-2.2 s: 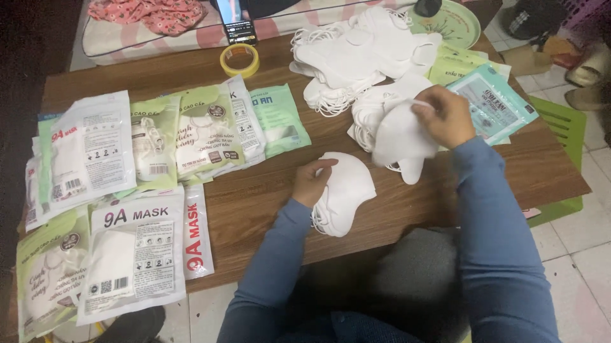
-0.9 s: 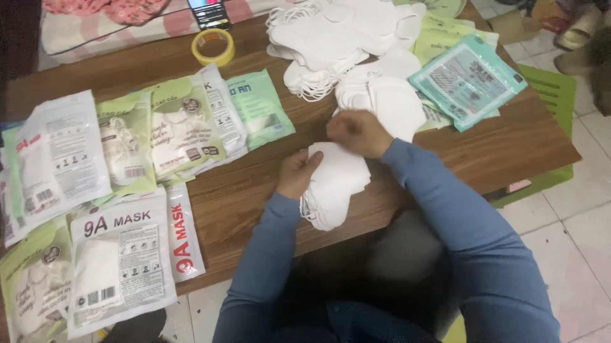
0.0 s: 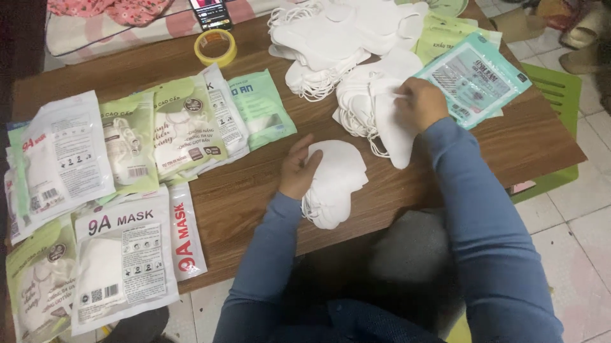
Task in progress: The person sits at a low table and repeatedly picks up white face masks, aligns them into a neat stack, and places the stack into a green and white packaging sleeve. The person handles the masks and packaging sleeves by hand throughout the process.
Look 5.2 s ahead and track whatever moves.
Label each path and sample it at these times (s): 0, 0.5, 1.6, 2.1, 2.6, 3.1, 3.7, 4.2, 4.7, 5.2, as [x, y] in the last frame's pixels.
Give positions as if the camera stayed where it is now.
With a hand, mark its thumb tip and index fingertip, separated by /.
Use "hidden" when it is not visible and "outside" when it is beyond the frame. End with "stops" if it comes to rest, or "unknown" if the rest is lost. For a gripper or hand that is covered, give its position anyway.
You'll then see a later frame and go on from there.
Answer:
white face mask: [394, 122] [361, 153] [311, 161] [334, 173] [335, 173] [335, 172] hidden hidden hidden hidden
white face mask: hidden hidden [392, 119] [392, 119] [394, 120] [389, 124] [347, 167] [340, 175] stops
white face mask: hidden hidden hidden hidden hidden hidden [394, 102] [394, 102] [391, 116] [386, 106]
left hand: [319, 148]/[317, 142] [303, 143]/[308, 140] [284, 138]/[294, 132] [307, 145]/[313, 140] [309, 145]/[313, 139] [308, 144]/[313, 139] [309, 144]/[316, 140] [317, 147]/[319, 144] [319, 148]/[314, 131] [320, 153]/[325, 144]
right hand: [400, 100]/[401, 92] [360, 118]/[360, 106] [391, 109]/[393, 88] [388, 116]/[404, 90] [389, 116]/[400, 103] [385, 110]/[392, 105] [337, 147]/[335, 140] [331, 137]/[330, 131] [389, 113]/[404, 86] [403, 79]/[409, 71]

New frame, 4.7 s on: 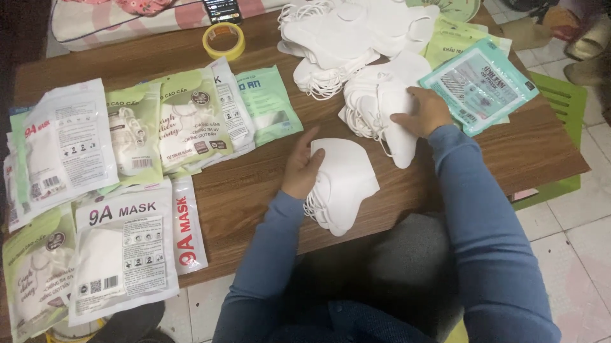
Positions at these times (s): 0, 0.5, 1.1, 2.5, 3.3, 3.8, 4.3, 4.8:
white face mask: [396, 119] [392, 109] [344, 172] [328, 170] hidden hidden hidden hidden
white face mask: hidden hidden [400, 106] [366, 144] [338, 170] [303, 169] [332, 176] [333, 176]
left hand: [324, 149]/[319, 131] [324, 153]/[329, 145] [322, 146]/[328, 146] [313, 144]/[310, 134] [311, 141]/[315, 136] [294, 134]/[299, 130] [309, 143]/[313, 139] [308, 144]/[312, 140]
right hand: [394, 116]/[410, 89] [411, 83]/[417, 75] [340, 139]/[338, 134] [362, 118]/[363, 107] [332, 150]/[335, 144] [375, 108]/[387, 87] [381, 120]/[402, 92] [386, 120]/[407, 89]

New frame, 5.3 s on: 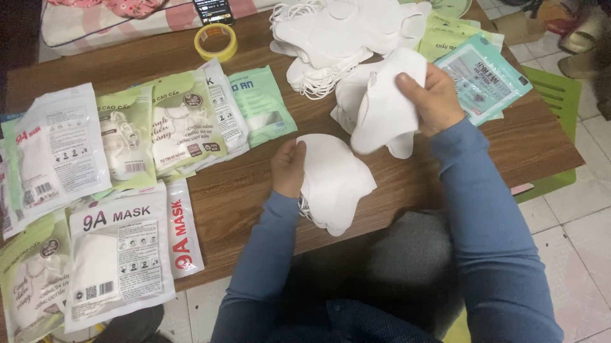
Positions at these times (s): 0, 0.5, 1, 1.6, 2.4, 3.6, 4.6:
white face mask: [387, 105] [336, 173] [338, 176] [341, 177] [341, 177] hidden hidden
white face mask: hidden [392, 109] [392, 109] [392, 109] [392, 117] [340, 168] [328, 173]
left hand: [301, 143]/[309, 139] [297, 141]/[303, 138] [301, 140]/[309, 137] [312, 149]/[315, 137] [321, 154]/[323, 146] [316, 146]/[319, 145] [309, 146]/[313, 142]
right hand: [398, 79]/[395, 65] [330, 149]/[330, 142] [329, 150]/[329, 143] [379, 103]/[379, 94] [380, 121]/[396, 88] [326, 163]/[322, 145] [382, 124]/[388, 94]

